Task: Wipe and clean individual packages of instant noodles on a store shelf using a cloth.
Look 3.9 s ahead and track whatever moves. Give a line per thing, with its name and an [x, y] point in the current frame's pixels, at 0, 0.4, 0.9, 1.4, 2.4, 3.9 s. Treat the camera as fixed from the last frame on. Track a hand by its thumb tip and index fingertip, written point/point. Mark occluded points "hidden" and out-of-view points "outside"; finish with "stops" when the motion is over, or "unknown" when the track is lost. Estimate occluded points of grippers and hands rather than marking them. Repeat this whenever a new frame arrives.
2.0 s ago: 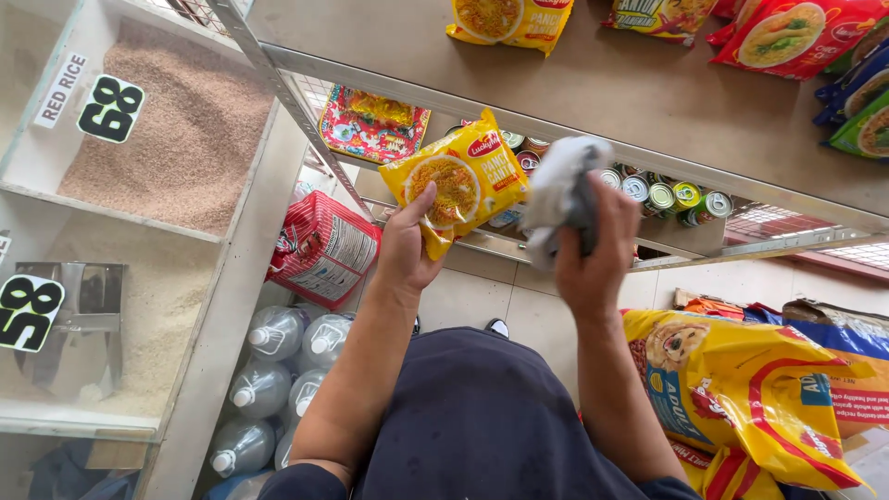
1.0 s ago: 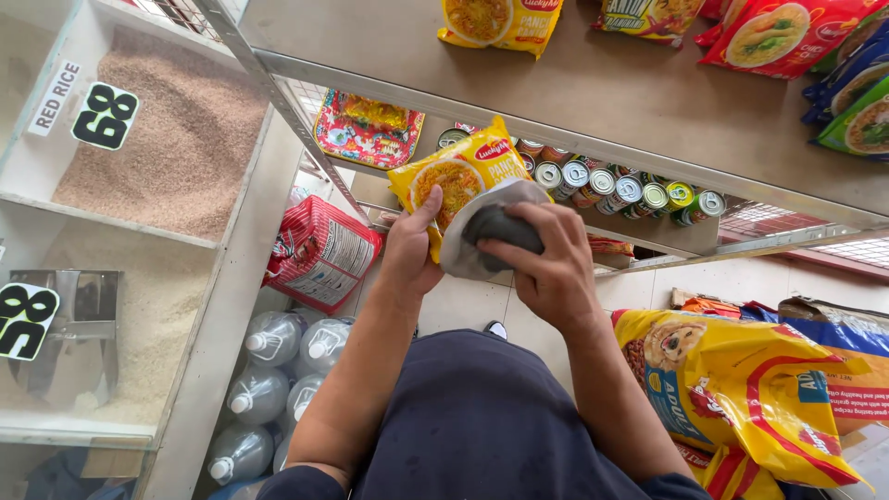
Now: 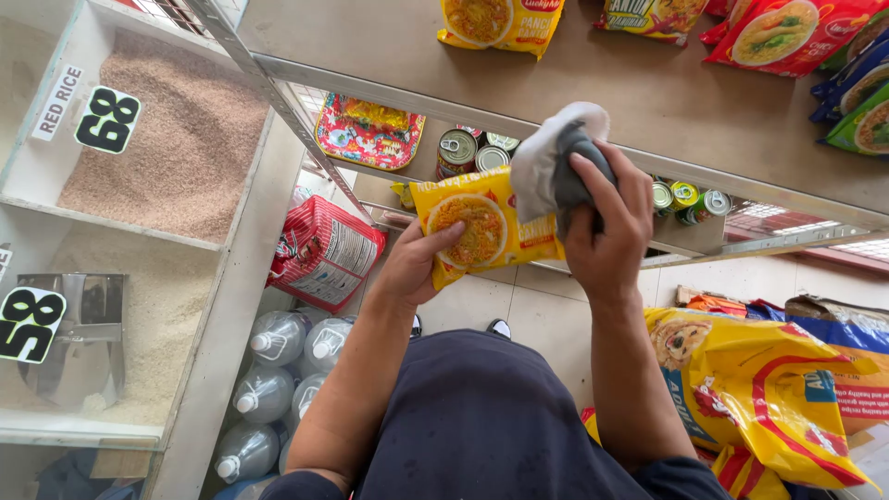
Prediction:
yellow Lucky Me noodle pack: [483, 222] [484, 225] [476, 213] [465, 195] [464, 219] [446, 203]
gray and white cloth: [560, 167] [566, 165] [563, 190] [530, 218] [510, 180] [537, 187]
left hand: [456, 230]/[460, 207] [455, 234]/[460, 211] [443, 225]/[450, 196] [484, 246]/[471, 205] [480, 255]/[473, 220] [448, 239]/[436, 198]
right hand: [584, 199]/[566, 160] [589, 194]/[575, 157] [577, 211]/[576, 171] [535, 229]/[549, 194] [545, 211]/[519, 182] [548, 212]/[561, 175]

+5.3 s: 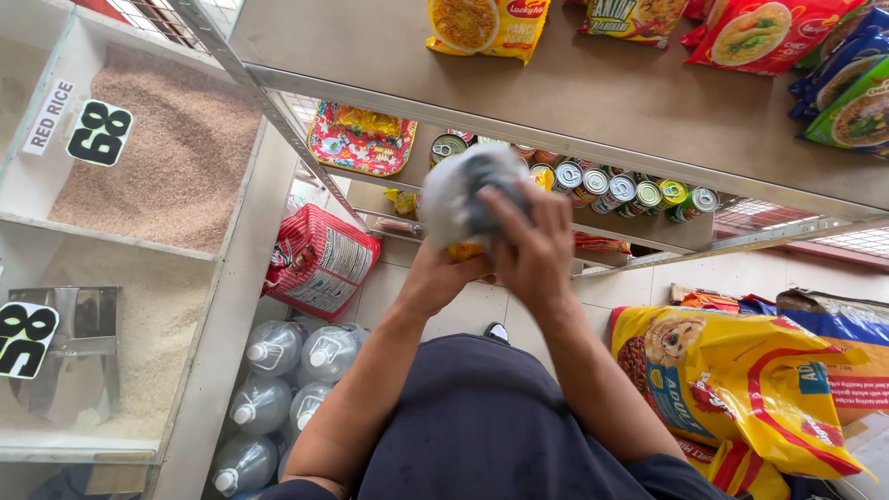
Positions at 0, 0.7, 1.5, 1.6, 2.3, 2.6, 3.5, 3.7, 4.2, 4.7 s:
yellow Lucky Me noodle pack: [468, 247] [536, 178] [482, 181] [482, 177] [476, 160] [467, 192] [471, 227] [538, 179] [481, 218] [468, 184]
gray and white cloth: [472, 194] [470, 210] [445, 235] [451, 231] [464, 211] [543, 165] [506, 167] [461, 209] [535, 175] [573, 196]
left hand: [493, 264]/[489, 230] [488, 264]/[481, 235] [440, 202]/[454, 197] [437, 203]/[454, 193] [424, 197]/[456, 185] [414, 195]/[449, 184] [498, 261]/[477, 216] [491, 259]/[475, 221] [495, 257]/[477, 213] [439, 201]/[444, 191]
right hand: [495, 220]/[480, 195] [483, 233]/[477, 202] [466, 259]/[445, 240] [475, 246]/[455, 228] [485, 239]/[463, 221] [568, 201]/[564, 160] [532, 198]/[516, 161] [495, 233]/[463, 209] [562, 204]/[546, 167] [587, 229]/[604, 177]

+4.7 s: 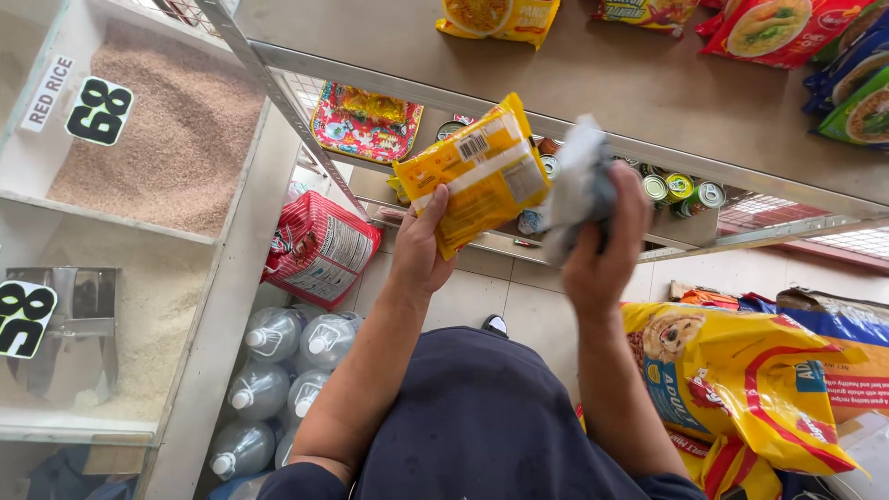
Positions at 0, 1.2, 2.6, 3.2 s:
yellow Lucky Me noodle pack: [472, 174] [474, 178] [455, 211] [489, 192]
gray and white cloth: [579, 187] [582, 161] [504, 178] [590, 183]
left hand: [443, 190]/[447, 181] [427, 194]/[446, 176] [473, 228]/[462, 201] [498, 233]/[479, 201]
right hand: [592, 221]/[611, 169] [617, 187]/[598, 146] [542, 189]/[506, 180] [604, 203]/[605, 166]

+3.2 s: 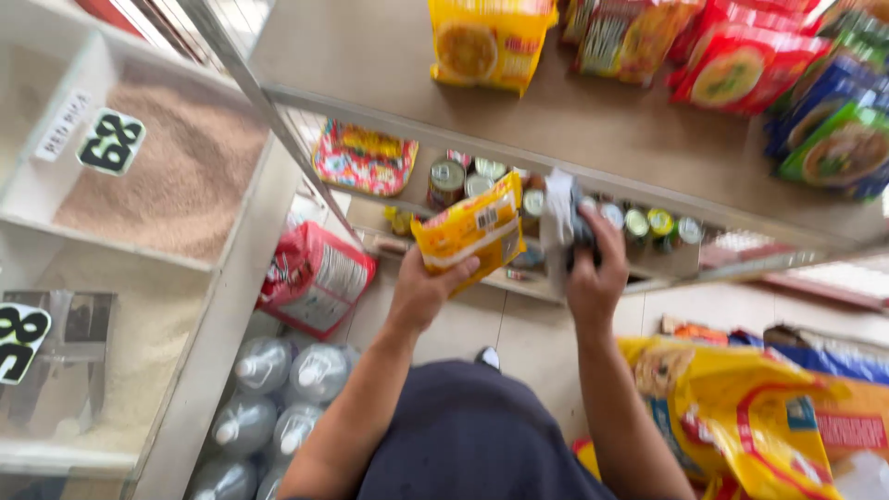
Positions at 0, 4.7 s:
yellow Lucky Me noodle pack: [472, 233] [460, 75]
gray and white cloth: [565, 226] [580, 393]
left hand: [480, 272]/[463, 241] [468, 68]/[474, 3]
right hand: [580, 245]/[578, 211] [583, 402]/[583, 398]

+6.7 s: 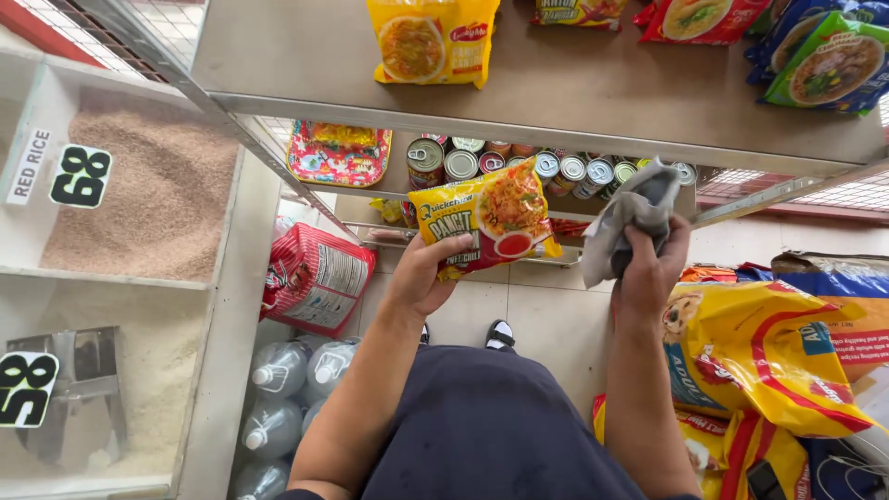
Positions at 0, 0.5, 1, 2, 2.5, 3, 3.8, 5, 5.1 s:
gray and white cloth: [629, 219] [455, 241] [451, 216] [488, 221] [488, 182] [444, 207] [435, 231] [519, 176] [472, 208]
yellow and red Quickchow noodle pack: [483, 218] [481, 197] [471, 201] [451, 207] [455, 215] [507, 180] [458, 173] [432, 212] [421, 211]
left hand: [473, 240]/[468, 213] [462, 245]/[457, 215] [467, 255]/[463, 223] [453, 218]/[456, 211] [477, 237]/[469, 214] [471, 252]/[473, 223] [405, 189]/[441, 192] [379, 208]/[409, 201] [374, 206]/[406, 202]
right hand: [633, 226]/[655, 212] [484, 253]/[478, 247] [486, 231]/[464, 197] [502, 242]/[501, 202] [487, 204]/[493, 166] [459, 224]/[463, 187] [464, 243]/[431, 235] [534, 199]/[522, 158] [496, 227]/[478, 184]

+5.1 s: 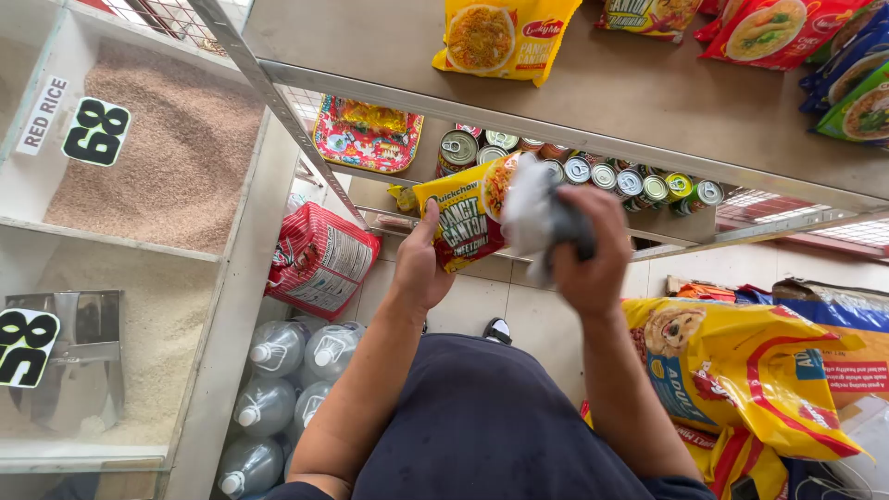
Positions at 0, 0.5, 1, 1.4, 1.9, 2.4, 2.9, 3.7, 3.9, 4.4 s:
gray and white cloth: [542, 215] [469, 213] [425, 245] [534, 232] [517, 235] [619, 192] [703, 185] [722, 189] [660, 219] [689, 174]
yellow and red Quickchow noodle pack: [475, 211] [422, 202] [437, 185] [452, 214] [524, 183] [553, 225] [627, 222] [624, 219] [591, 237] [614, 213]
left hand: [429, 202]/[459, 200] [385, 203]/[419, 196] [378, 207]/[413, 212] [396, 206]/[430, 199] [463, 209]/[491, 209] [513, 209]/[535, 204] [573, 207]/[592, 205] [631, 241]/[617, 218] [633, 250]/[626, 230] [609, 235]/[598, 211]
right hand: [563, 237]/[554, 193] [476, 241]/[471, 200] [432, 263]/[437, 228] [537, 258]/[562, 209] [545, 249]/[510, 228] [646, 217]/[628, 185] [711, 216]/[714, 171] [724, 212]/[736, 165] [688, 228]/[673, 194] [701, 206]/[704, 160]

